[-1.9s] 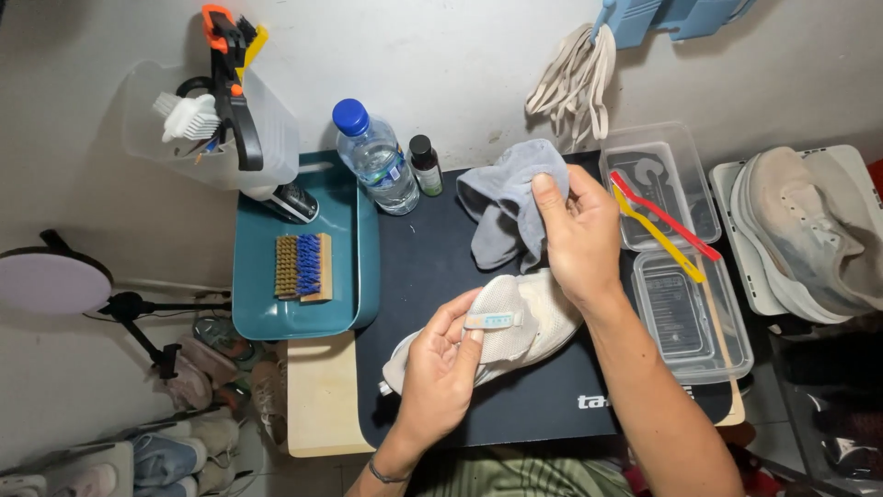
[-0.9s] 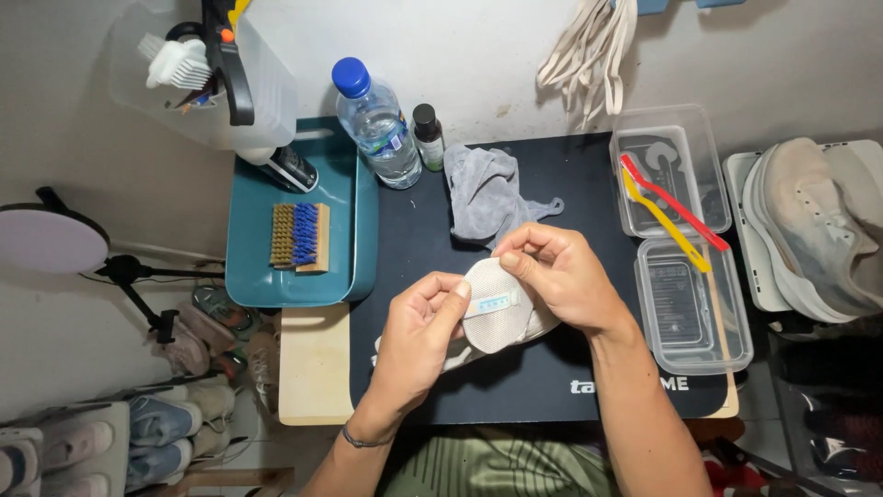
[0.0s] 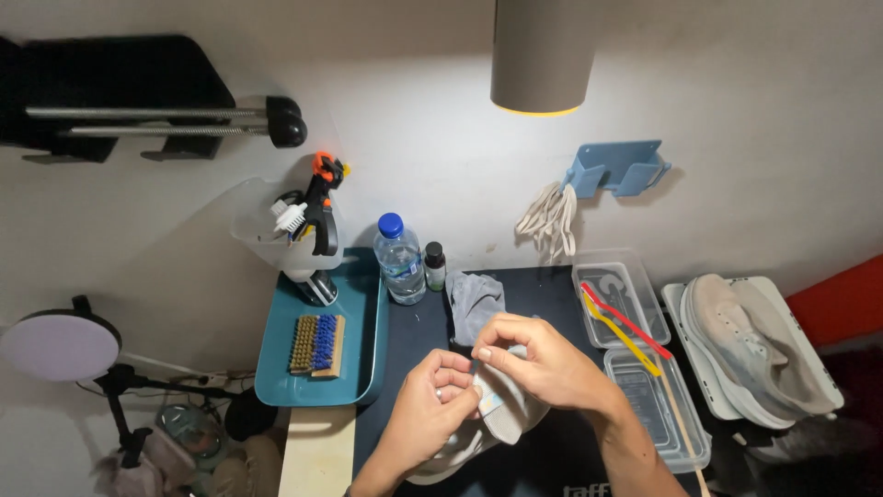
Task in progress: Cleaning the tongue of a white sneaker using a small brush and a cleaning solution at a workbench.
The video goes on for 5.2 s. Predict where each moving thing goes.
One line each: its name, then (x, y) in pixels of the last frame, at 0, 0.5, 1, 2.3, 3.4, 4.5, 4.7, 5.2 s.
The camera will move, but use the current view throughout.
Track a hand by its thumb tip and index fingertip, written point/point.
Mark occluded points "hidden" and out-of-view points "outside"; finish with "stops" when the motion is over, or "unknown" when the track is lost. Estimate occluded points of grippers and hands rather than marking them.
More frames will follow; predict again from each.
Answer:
white sneaker: (490, 417) (473, 441) (473, 441) (473, 441) (490, 398) (480, 384) (480, 386) (498, 378)
cylindrical spot lamp: (542, 52) (542, 52) outside (550, 5) hidden hidden hidden hidden
left hand: (476, 389)/(471, 374) (443, 219)/(454, 195) (515, 85)/outside (504, 107)/(485, 70) (469, 374)/(469, 379) (467, 345)/(480, 357) (467, 349)/(477, 359) (469, 378)/(472, 382)
right hand: (477, 352)/(480, 366) (561, 185)/(546, 158) (553, 72)/outside (535, 87)/(568, 10) (500, 353)/(497, 359) (499, 324)/(493, 338) (497, 324)/(491, 337) (534, 374)/(527, 395)

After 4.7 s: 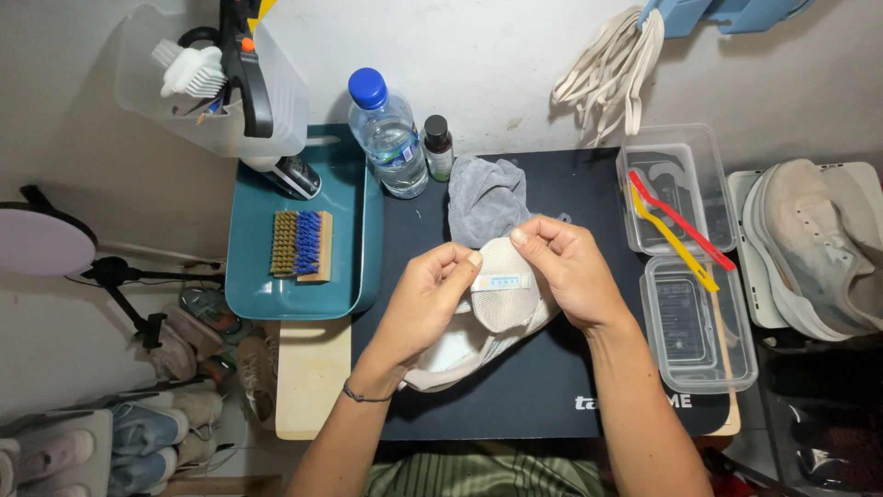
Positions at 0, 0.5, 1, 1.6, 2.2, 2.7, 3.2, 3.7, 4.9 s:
white sneaker: (490, 315) (512, 307) (500, 300) (496, 295) (493, 298) (500, 299) (505, 297) (503, 297) (487, 314)
small yellow brush: (673, 242) (673, 242) (673, 242) (673, 242) (673, 242) (673, 242) (692, 228) (694, 217) (779, 259)
left hand: (475, 261)/(488, 273) (475, 302)/(480, 305) (465, 301)/(467, 312) (467, 297)/(479, 297) (460, 287)/(473, 280) (483, 302)/(466, 268) (491, 309)/(467, 270) (490, 308)/(478, 274) (650, 379)/(649, 341)
right hand: (516, 229)/(507, 244) (559, 293)/(548, 316) (531, 316)/(544, 307) (519, 309)/(537, 311) (503, 317)/(519, 323) (665, 253)/(652, 231) (695, 224)/(693, 225) (694, 224)/(687, 231) (726, 265)/(730, 252)

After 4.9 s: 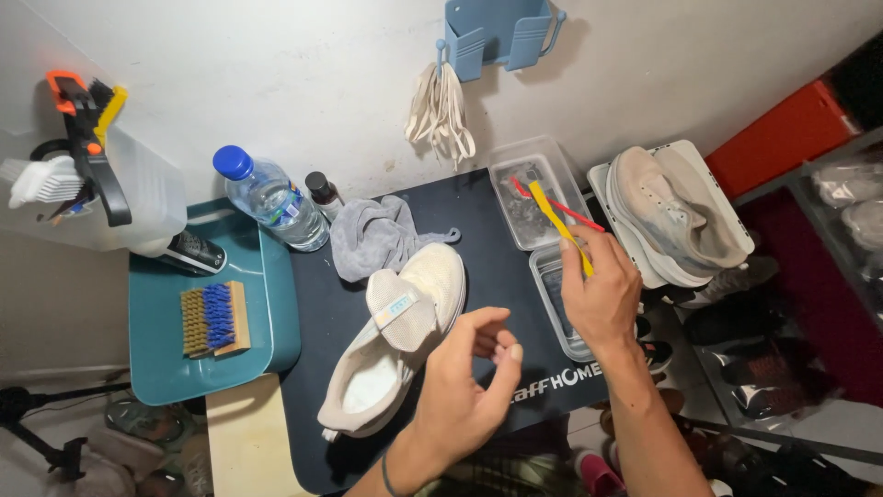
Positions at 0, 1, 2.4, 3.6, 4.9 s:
white sneaker: (396, 338) (396, 338) (396, 338) (396, 338) (405, 322)
small yellow brush: (560, 226) (608, 294) (595, 316) (629, 327) (442, 322)
left hand: (514, 349)/(508, 317) (550, 299)/(547, 299) (551, 300)/(547, 302) (548, 295)/(544, 297) (367, 321)/(385, 304)
right hand: (569, 243)/(570, 231) (607, 314)/(607, 300) (593, 327)/(587, 320) (626, 346)/(625, 327) (500, 328)/(496, 309)

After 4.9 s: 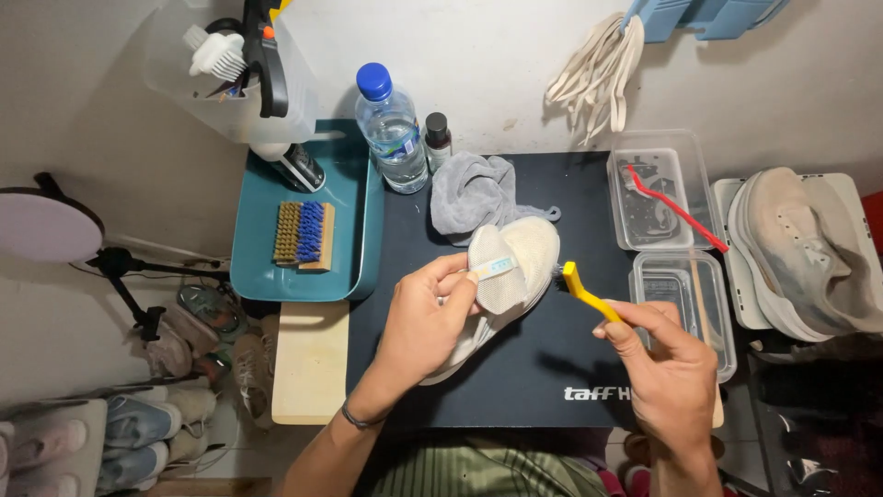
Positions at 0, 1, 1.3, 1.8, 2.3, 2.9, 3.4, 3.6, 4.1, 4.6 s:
small yellow brush: (596, 302) (518, 299) (533, 285) (527, 282) (515, 295) (543, 283) (534, 304) (535, 306) (519, 313) (540, 284)
left hand: (473, 278)/(489, 265) (463, 277)/(481, 287) (484, 268)/(504, 279) (481, 266)/(502, 276) (470, 277)/(486, 287) (483, 268)/(501, 275) (483, 265)/(503, 272) (483, 266)/(503, 275) (473, 280)/(488, 288) (484, 267)/(504, 275)
right hand: (607, 324)/(608, 303) (503, 288)/(529, 297) (522, 274)/(548, 290) (517, 272)/(544, 290) (499, 286)/(530, 304) (536, 269)/(555, 292) (519, 291)/(545, 313) (522, 294)/(543, 315) (503, 303)/(531, 321) (532, 267)/(552, 296)

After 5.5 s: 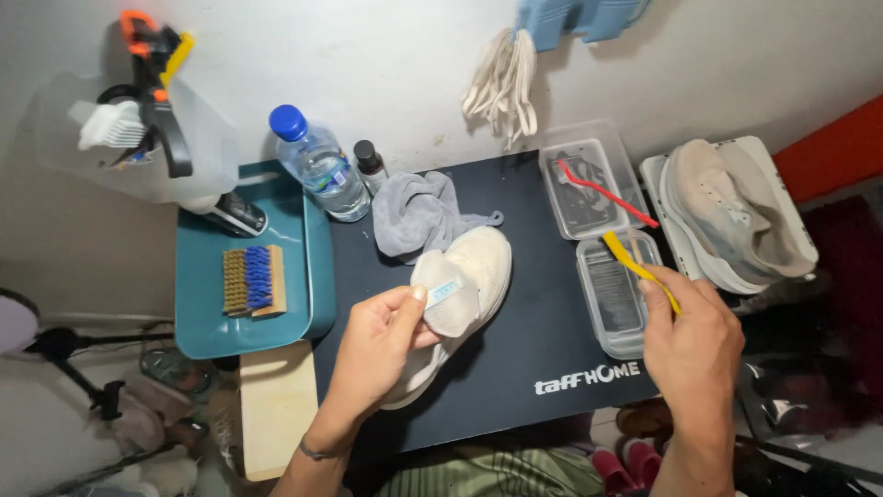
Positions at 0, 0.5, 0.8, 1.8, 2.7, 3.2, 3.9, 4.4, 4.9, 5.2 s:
small yellow brush: (642, 272) (635, 287) (513, 308) (470, 279) (472, 306) (471, 281) (476, 283) (480, 302) (471, 292) (477, 314)
left hand: (423, 290)/(446, 309) (427, 292)/(450, 308) (419, 289)/(443, 287) (424, 283)/(441, 278) (424, 288)/(445, 285) (429, 286)/(449, 286) (426, 298)/(443, 296) (427, 297)/(446, 292) (426, 289)/(446, 288) (427, 292)/(446, 311)
right hand: (652, 287)/(648, 266) (648, 304)/(642, 288) (525, 310)/(517, 303) (455, 282)/(458, 285) (445, 324)/(457, 327) (450, 293)/(453, 296) (453, 303)/(460, 308) (459, 308)/(465, 312) (447, 298)/(454, 303) (458, 310)/(468, 318)

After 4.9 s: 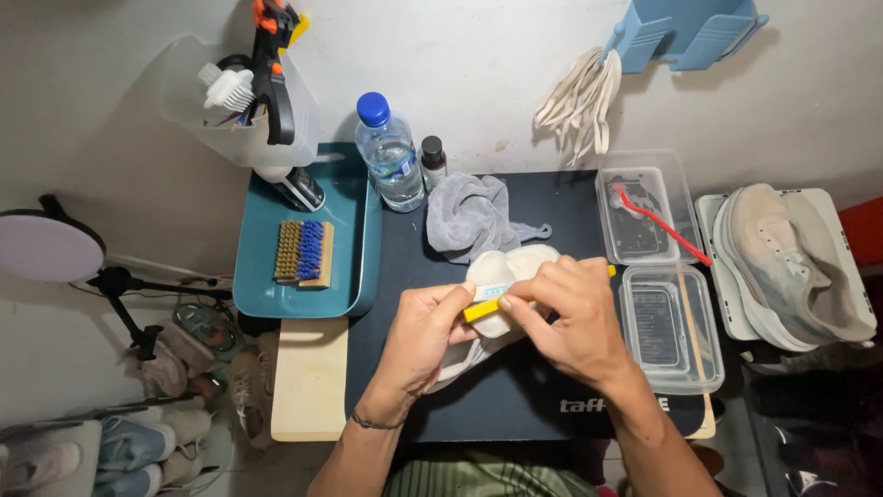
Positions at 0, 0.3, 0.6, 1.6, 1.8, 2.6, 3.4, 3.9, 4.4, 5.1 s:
white sneaker: (491, 311) (497, 312) (494, 309) (494, 326) (495, 326) (474, 346) (477, 347) (481, 342) (480, 337) (489, 333)
small yellow brush: (524, 295) (526, 318) (540, 301) (532, 251) (528, 248) (533, 325) (515, 337) (538, 316) (555, 295) (557, 300)
left hand: (474, 287)/(492, 290) (478, 289)/(492, 311) (478, 283)/(499, 290) (471, 296)/(488, 293) (479, 292)/(501, 296) (488, 347)/(494, 313) (482, 342)/(492, 307) (488, 332)/(504, 301) (503, 355)/(502, 344) (509, 354)/(501, 321)
right hand: (500, 298)/(506, 303) (508, 311)/(516, 321) (521, 301)/(527, 308) (535, 250)/(535, 258) (537, 252)/(535, 267) (538, 334)/(539, 332) (516, 346)/(515, 338) (539, 319)/(535, 312) (552, 302)/(541, 300) (524, 310)/(537, 333)

